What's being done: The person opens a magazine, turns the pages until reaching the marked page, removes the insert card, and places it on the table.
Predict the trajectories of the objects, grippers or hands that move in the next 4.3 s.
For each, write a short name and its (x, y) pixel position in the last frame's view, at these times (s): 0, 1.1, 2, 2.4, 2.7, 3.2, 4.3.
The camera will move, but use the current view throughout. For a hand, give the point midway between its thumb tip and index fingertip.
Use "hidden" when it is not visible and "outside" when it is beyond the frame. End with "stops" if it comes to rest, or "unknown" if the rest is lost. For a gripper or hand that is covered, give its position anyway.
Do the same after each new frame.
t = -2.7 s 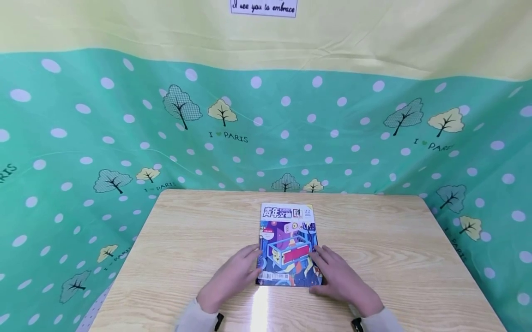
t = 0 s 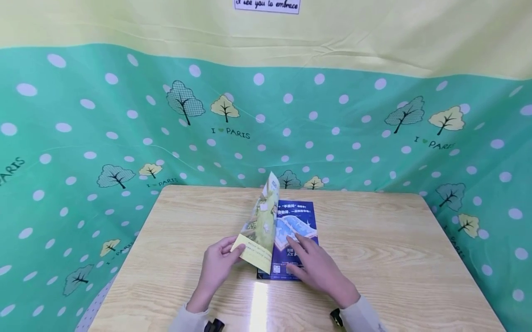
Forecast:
colorful illustrated magazine: (281, 239) (261, 238) stops
left hand: (239, 244) (195, 255) (191, 257) (204, 252) (236, 253) (261, 251) (254, 253)
right hand: (284, 253) (302, 270) (308, 261) (315, 249) (310, 247) (296, 242) (286, 247)

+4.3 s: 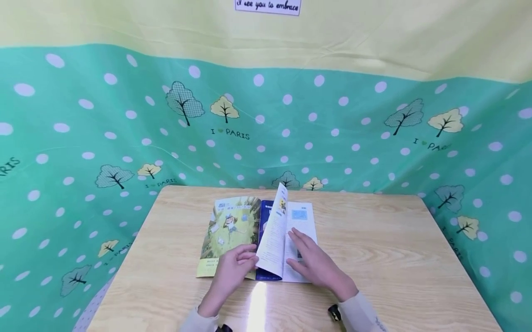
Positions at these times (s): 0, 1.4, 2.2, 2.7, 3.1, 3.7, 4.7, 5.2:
left hand: (253, 255) (192, 263) (200, 255) (211, 251) (238, 251) (259, 249) (240, 254) (211, 258)
right hand: (285, 248) (304, 266) (304, 267) (308, 258) (308, 251) (290, 248) (292, 264) (299, 267)

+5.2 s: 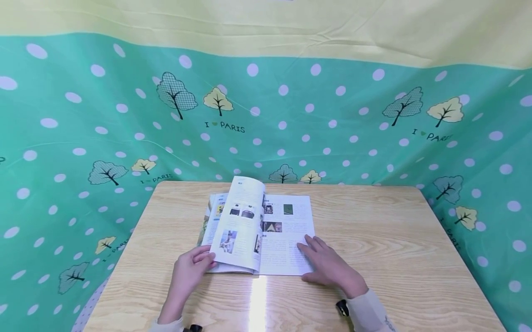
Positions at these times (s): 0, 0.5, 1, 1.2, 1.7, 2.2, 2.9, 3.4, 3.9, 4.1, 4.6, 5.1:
left hand: (208, 254) (192, 261) (190, 261) (188, 261) (205, 253) (243, 245) (254, 252) (240, 249) (206, 251) (195, 253) (187, 261) (186, 258)
right hand: (297, 262) (299, 262) (307, 247) (312, 244) (298, 240) (282, 242) (270, 245) (279, 245) (294, 260) (296, 262) (297, 263) (307, 249)

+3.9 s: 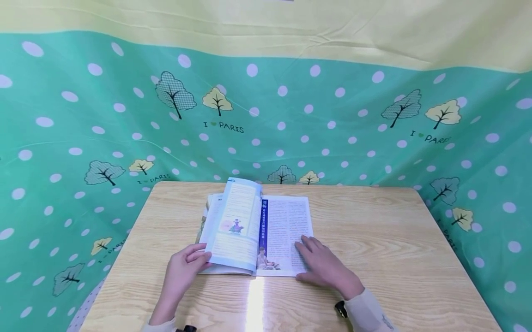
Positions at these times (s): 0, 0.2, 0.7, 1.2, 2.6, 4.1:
left hand: (205, 252) (194, 255) (185, 262) (184, 260) (243, 253) (197, 257)
right hand: (293, 261) (295, 264) (296, 264) (306, 250) (272, 243) (291, 263)

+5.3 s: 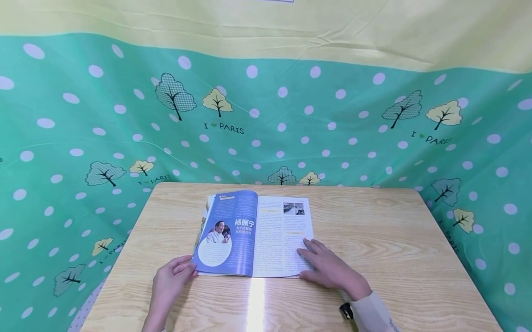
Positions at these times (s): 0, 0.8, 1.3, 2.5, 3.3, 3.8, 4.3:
left hand: (187, 264) (198, 250) (230, 247) (250, 250) (207, 253) (192, 259) (188, 260)
right hand: (296, 263) (305, 242) (294, 244) (273, 255) (291, 256) (294, 264) (295, 265)

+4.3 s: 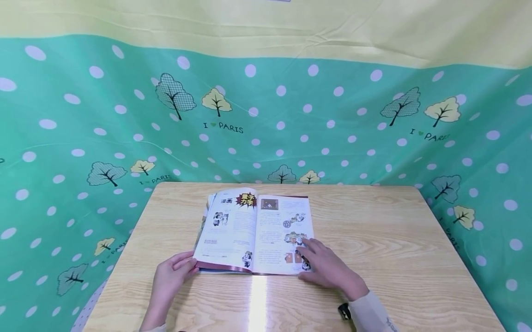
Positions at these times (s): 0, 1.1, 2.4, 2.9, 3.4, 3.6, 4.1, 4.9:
left hand: (189, 259) (204, 248) (267, 242) (264, 248) (243, 249) (227, 250) (201, 255) (191, 261)
right hand: (295, 262) (307, 243) (283, 239) (277, 245) (285, 249) (291, 256) (292, 261) (298, 257)

